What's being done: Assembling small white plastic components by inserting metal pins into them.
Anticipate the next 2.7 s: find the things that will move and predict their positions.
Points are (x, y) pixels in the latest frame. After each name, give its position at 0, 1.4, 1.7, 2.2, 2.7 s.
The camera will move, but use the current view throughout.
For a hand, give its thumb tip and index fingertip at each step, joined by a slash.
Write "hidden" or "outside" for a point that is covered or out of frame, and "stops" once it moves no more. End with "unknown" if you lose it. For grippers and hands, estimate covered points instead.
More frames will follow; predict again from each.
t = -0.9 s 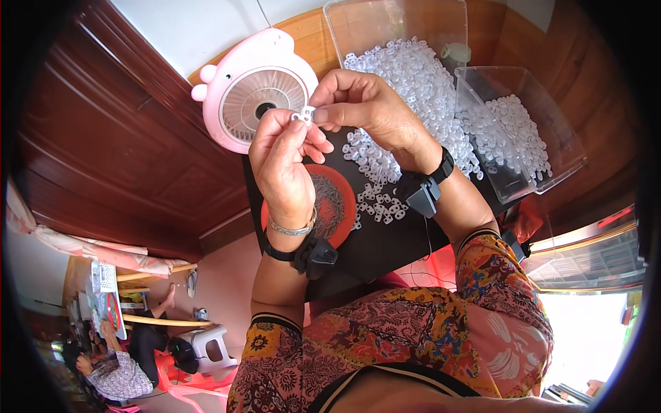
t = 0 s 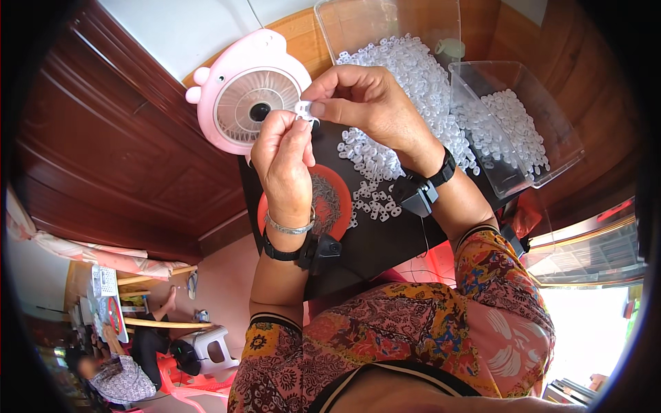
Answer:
small white plastic component: (305, 110) (309, 124) (311, 127) (303, 124) (423, 28)
left hand: (300, 120)/(305, 130) (287, 115)/(303, 134) (290, 119)/(305, 137) (281, 113)/(301, 129) (272, 124)/(296, 141)
right hand: (314, 110)/(309, 101) (312, 142)/(305, 116) (314, 142)/(313, 121) (312, 144)/(303, 119) (428, 46)/(428, 32)

